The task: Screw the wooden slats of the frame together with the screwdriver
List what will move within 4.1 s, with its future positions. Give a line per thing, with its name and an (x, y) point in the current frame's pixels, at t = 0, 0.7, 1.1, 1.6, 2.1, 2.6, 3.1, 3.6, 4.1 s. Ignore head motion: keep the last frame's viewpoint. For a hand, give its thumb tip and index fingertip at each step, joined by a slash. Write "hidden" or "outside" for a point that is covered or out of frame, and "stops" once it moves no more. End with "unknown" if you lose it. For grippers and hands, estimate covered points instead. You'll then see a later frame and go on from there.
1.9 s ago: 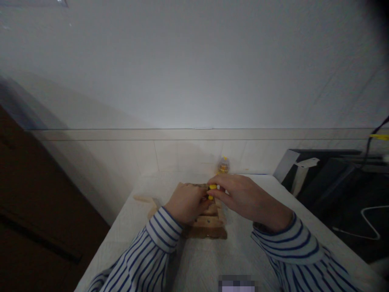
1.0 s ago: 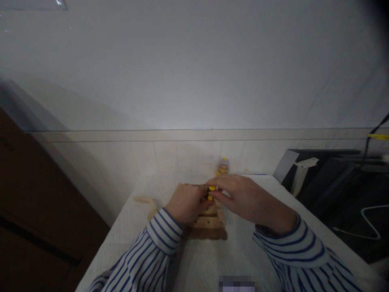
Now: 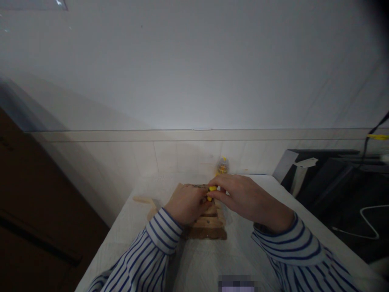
right hand: (210, 195)/(210, 191) (210, 194)/(205, 180) (211, 192)/(205, 189) (210, 194)/(209, 190) (209, 194)/(210, 191) (209, 194)/(205, 183) (213, 192)/(207, 190) (212, 194)/(212, 191) (211, 192)/(211, 190)

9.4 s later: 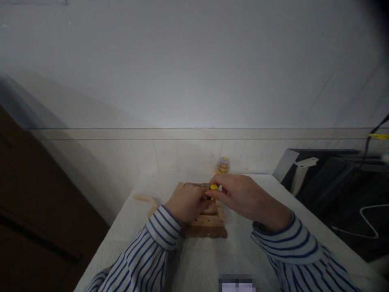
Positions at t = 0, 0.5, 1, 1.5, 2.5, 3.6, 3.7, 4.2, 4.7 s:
right hand: (208, 193)/(214, 190) (207, 191)/(206, 181) (212, 190)/(206, 187) (211, 193)/(212, 190) (214, 189)/(202, 185) (210, 192)/(212, 190) (210, 192)/(211, 189) (212, 193)/(204, 187) (212, 192)/(208, 188)

